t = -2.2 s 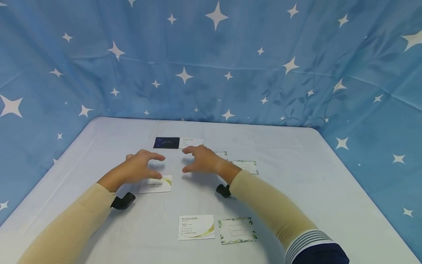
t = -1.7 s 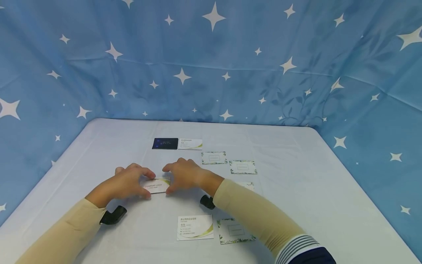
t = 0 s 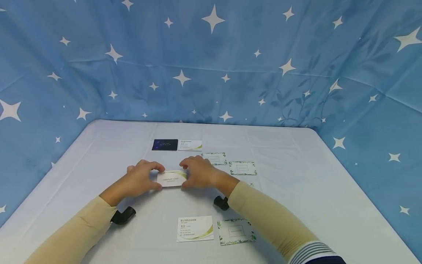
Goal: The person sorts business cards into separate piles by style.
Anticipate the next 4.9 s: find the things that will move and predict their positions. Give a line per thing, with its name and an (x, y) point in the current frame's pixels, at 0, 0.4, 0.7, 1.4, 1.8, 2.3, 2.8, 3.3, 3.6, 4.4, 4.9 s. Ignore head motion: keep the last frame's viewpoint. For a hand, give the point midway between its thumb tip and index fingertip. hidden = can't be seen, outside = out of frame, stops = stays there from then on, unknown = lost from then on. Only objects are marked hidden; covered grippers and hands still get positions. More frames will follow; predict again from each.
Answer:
white business card with yellow swoosh: (172, 178) (177, 168) (187, 151) (190, 144) stops
white business card with yellow swoosh and contact details: (195, 229) (195, 229) (195, 229) (195, 229) (195, 229) (195, 229) (195, 229) (195, 229) (195, 229) (196, 214) (196, 211)
left hand: (166, 180) (171, 167) (181, 151) (186, 143) (187, 144) (186, 145) (188, 144) (187, 187) (188, 216) (188, 217) (186, 211)
right hand: (182, 176) (190, 165) (198, 150) (201, 142) (202, 143) (202, 144) (203, 142) (204, 183) (205, 213) (209, 215) (210, 210)

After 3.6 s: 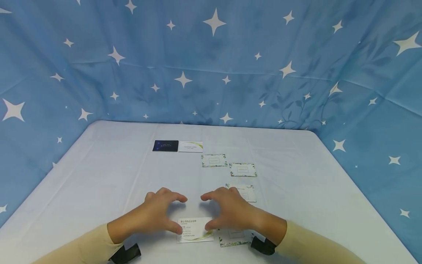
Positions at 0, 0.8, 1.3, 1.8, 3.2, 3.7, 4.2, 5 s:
white business card with yellow swoosh and contact details: (196, 230) (196, 215) (196, 211) (193, 170) (189, 145) (190, 145) stops
left hand: (188, 217) (188, 218) (187, 212) (185, 171) (186, 146) (188, 144) (206, 150) (211, 159)
right hand: (205, 214) (209, 216) (210, 211) (207, 170) (201, 146) (203, 143) (221, 149) (224, 160)

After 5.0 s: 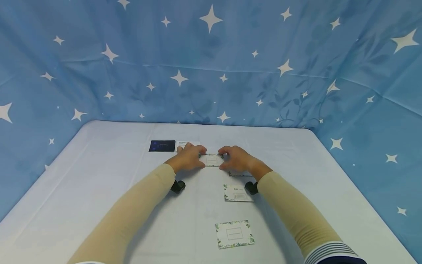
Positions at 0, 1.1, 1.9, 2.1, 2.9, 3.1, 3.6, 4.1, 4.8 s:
leaf-bordered business card: (212, 160) (217, 154) (217, 147) (216, 147) (217, 146) (217, 146) (217, 146) (217, 146) hidden
leaf-bordered business card: (239, 173) (239, 173) (239, 173) (239, 173) (239, 173) (239, 173) (241, 168) (236, 161) (216, 145)
left hand: (209, 159) (213, 151) (213, 145) (212, 145) (224, 152) (232, 162) (236, 166) (230, 159) (213, 144)
right hand: (222, 160) (226, 152) (225, 146) (224, 147) (238, 150) (246, 161) (249, 167) (245, 160) (226, 145)

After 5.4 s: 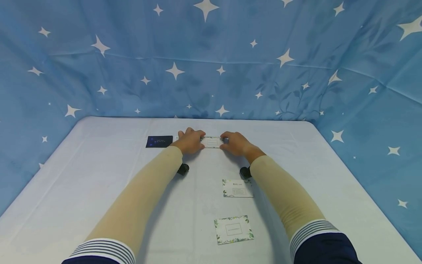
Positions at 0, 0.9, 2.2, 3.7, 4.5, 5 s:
leaf-decorated business card with contact details: (237, 188) (237, 188) (237, 188) (237, 189) (221, 147) (213, 142)
left hand: (209, 141) (210, 139) (215, 142) (234, 189) (217, 148) (210, 141)
right hand: (224, 142) (227, 141) (228, 144) (247, 189) (230, 149) (222, 141)

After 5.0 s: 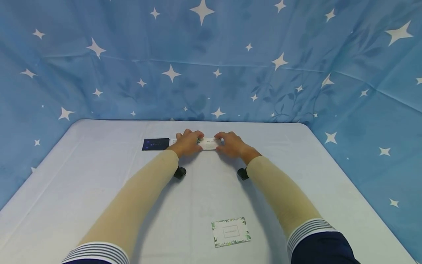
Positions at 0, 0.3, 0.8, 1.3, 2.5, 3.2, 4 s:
leaf-bordered business card with central frame: (231, 232) (231, 232) (231, 232) (231, 232) (226, 225) (214, 161) (208, 144)
left hand: (206, 143) (206, 142) (206, 143) (211, 153) (219, 231) (208, 162) (204, 144)
right hand: (218, 143) (218, 143) (218, 143) (224, 153) (236, 225) (224, 160) (217, 142)

